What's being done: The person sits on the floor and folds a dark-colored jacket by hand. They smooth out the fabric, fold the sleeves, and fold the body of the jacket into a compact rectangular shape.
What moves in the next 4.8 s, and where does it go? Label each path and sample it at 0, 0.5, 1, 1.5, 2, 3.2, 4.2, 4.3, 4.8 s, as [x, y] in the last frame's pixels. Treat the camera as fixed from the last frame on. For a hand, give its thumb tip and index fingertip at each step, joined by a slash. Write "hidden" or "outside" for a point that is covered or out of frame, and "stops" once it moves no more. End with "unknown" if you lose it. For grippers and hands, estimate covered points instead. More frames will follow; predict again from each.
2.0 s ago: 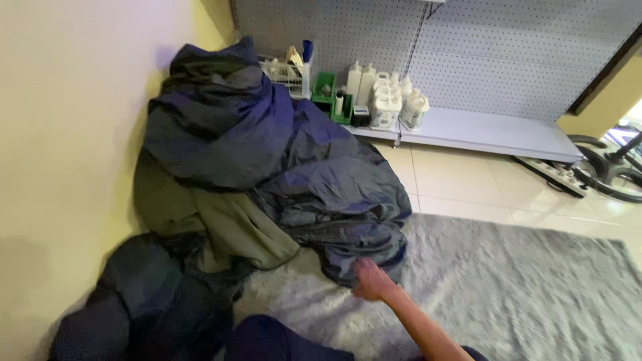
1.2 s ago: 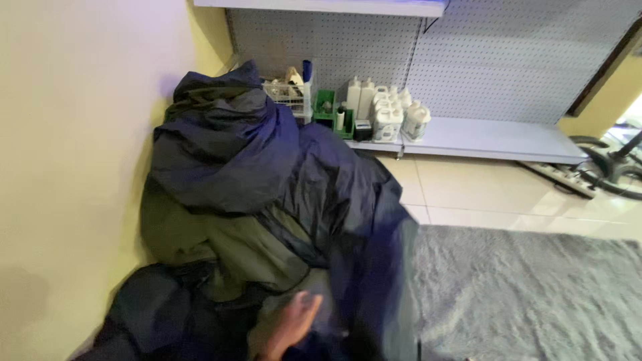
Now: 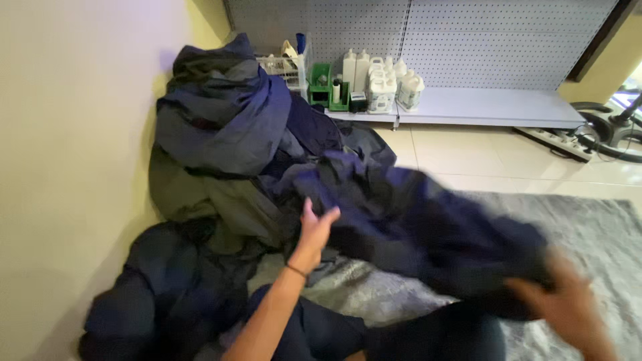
dark jacket with olive lining: [416, 226] [358, 257] [347, 270] [346, 263] [348, 263] [354, 272] [344, 268] [343, 271] [348, 259]
left hand: [338, 215]/[310, 203] [377, 319]/[362, 293] [305, 313]/[300, 301] [338, 289]/[326, 270] [352, 303]/[356, 285] [359, 268]/[351, 244] [361, 257]/[342, 272] [359, 257]/[342, 272] [371, 270]/[364, 273]
right hand: [509, 286]/[529, 281] outside outside/[367, 357] [359, 321]/[364, 302] [374, 277]/[373, 272] [407, 273]/[402, 254] [363, 293]/[371, 294] [381, 323]/[390, 323] [369, 288]/[379, 286]

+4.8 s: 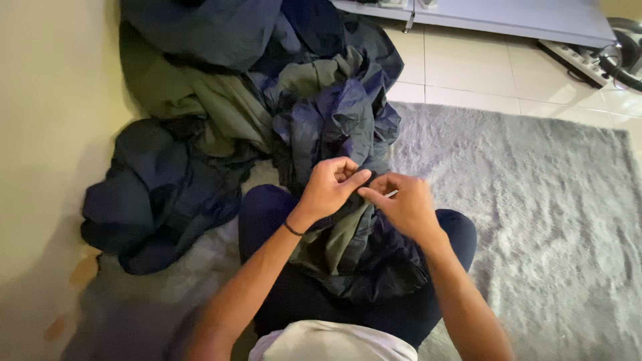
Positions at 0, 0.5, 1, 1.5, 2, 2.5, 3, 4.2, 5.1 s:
dark jacket with olive lining: [346, 165] [349, 170] [329, 171] [322, 169] [322, 173] [335, 158] [335, 154] [330, 159] [322, 163]
left hand: [368, 177]/[361, 181] [325, 148]/[328, 154] [245, 114]/[248, 119] [258, 111]/[264, 121] [256, 108]/[261, 117] [350, 181]/[350, 172] [357, 187]/[349, 185] [360, 212]/[351, 204] [372, 232]/[367, 220]
right hand: [364, 195]/[374, 194] [377, 194]/[375, 200] [383, 205]/[376, 208] [349, 222]/[347, 212] [335, 219]/[336, 219] [361, 200]/[360, 201] [364, 194]/[362, 202] [375, 208]/[375, 215] [390, 217]/[389, 226]

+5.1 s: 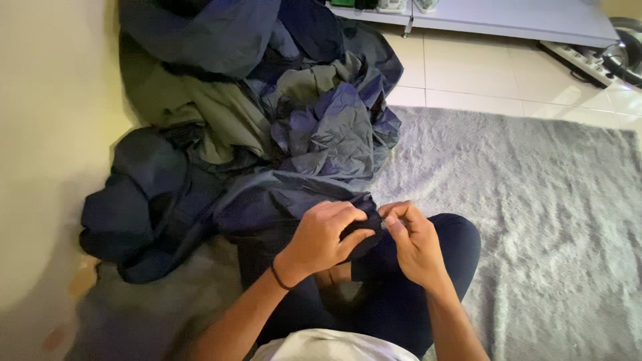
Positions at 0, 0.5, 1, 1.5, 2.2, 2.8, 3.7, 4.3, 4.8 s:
dark jacket with olive lining: [321, 165] [320, 170] [318, 168] [337, 182] [326, 174] [332, 168] [333, 170] [336, 173] [337, 180]
left hand: [372, 237]/[367, 224] [345, 236]/[337, 233] [357, 221]/[346, 247] [349, 236]/[339, 241] [384, 217]/[370, 226] [393, 216]/[380, 216] [381, 240]/[400, 210] [367, 180]/[365, 178] [368, 175]/[369, 169]
right hand: [392, 220]/[390, 230] [371, 223]/[369, 232] [377, 237]/[377, 218] [455, 203]/[481, 173] [401, 227]/[417, 177] [400, 245]/[403, 194] [399, 233]/[404, 229] [385, 194]/[391, 193] [401, 175]/[401, 179]

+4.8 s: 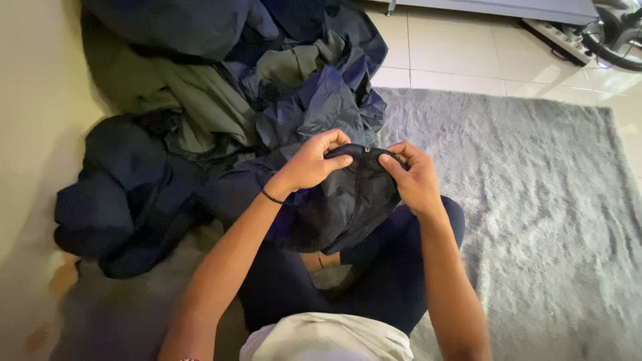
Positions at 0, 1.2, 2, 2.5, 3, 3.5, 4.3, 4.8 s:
dark jacket with olive lining: [321, 165] [332, 164] [379, 142] [343, 159] [329, 156] [327, 144] stops
left hand: [351, 160]/[352, 154] [307, 178]/[301, 184] [237, 155]/[238, 144] [190, 151]/[188, 146] [195, 151]/[168, 152] [351, 194]/[347, 185] [336, 198]/[332, 194] [340, 198]/[335, 195]
right hand: [385, 159]/[385, 162] [456, 146]/[455, 151] [602, 113]/[606, 94] [514, 160]/[536, 151] [477, 174]/[493, 168] [357, 194]/[364, 183] [338, 199]/[342, 176] [341, 190]/[341, 186]

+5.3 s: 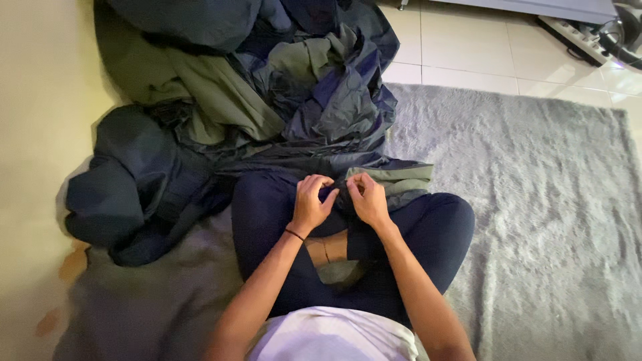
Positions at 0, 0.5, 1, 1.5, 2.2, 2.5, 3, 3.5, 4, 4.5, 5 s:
dark jacket with olive lining: [336, 138] [336, 139] [336, 139] [335, 139] [335, 137] [342, 136] [340, 133] [336, 131] [336, 134] [351, 140] [343, 142]
left hand: [340, 194]/[336, 186] [345, 197]/[341, 192] [346, 196]/[341, 196] [345, 194]/[340, 196] [344, 194]/[340, 195] [278, 159]/[282, 169] [298, 153]/[285, 135] [366, 181]/[354, 176] [345, 183]/[333, 182] [327, 162]/[321, 160] [377, 168]/[378, 176]
right hand: [349, 185]/[349, 183] [346, 193]/[347, 193] [352, 191]/[353, 192] [356, 189]/[358, 192] [360, 186]/[364, 188] [413, 169]/[413, 169] [386, 161]/[386, 161] [374, 167]/[376, 170] [390, 151]/[393, 154] [430, 138]/[434, 141] [386, 171]/[396, 148]

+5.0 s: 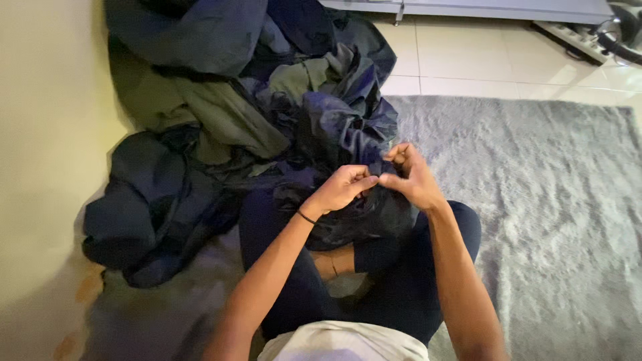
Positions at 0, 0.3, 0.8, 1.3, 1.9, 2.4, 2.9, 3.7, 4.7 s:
dark jacket with olive lining: [341, 155] [345, 156] [351, 156] [346, 158] [340, 156] [320, 163] [405, 113] [353, 149] [335, 159]
left hand: [375, 179]/[377, 187] [366, 173]/[363, 182] [360, 185]/[350, 176] [356, 182]/[349, 173] [353, 188]/[355, 195] [299, 232]/[303, 217] [282, 146]/[283, 144] [217, 109]/[226, 105] [381, 183]/[371, 155]
right hand: [384, 181]/[393, 158] [383, 195]/[391, 166] [385, 206]/[384, 177] [388, 209]/[386, 179] [354, 211]/[351, 174] [339, 167]/[321, 157] [541, 31]/[550, 23] [426, 126]/[447, 96] [381, 158]/[389, 129]

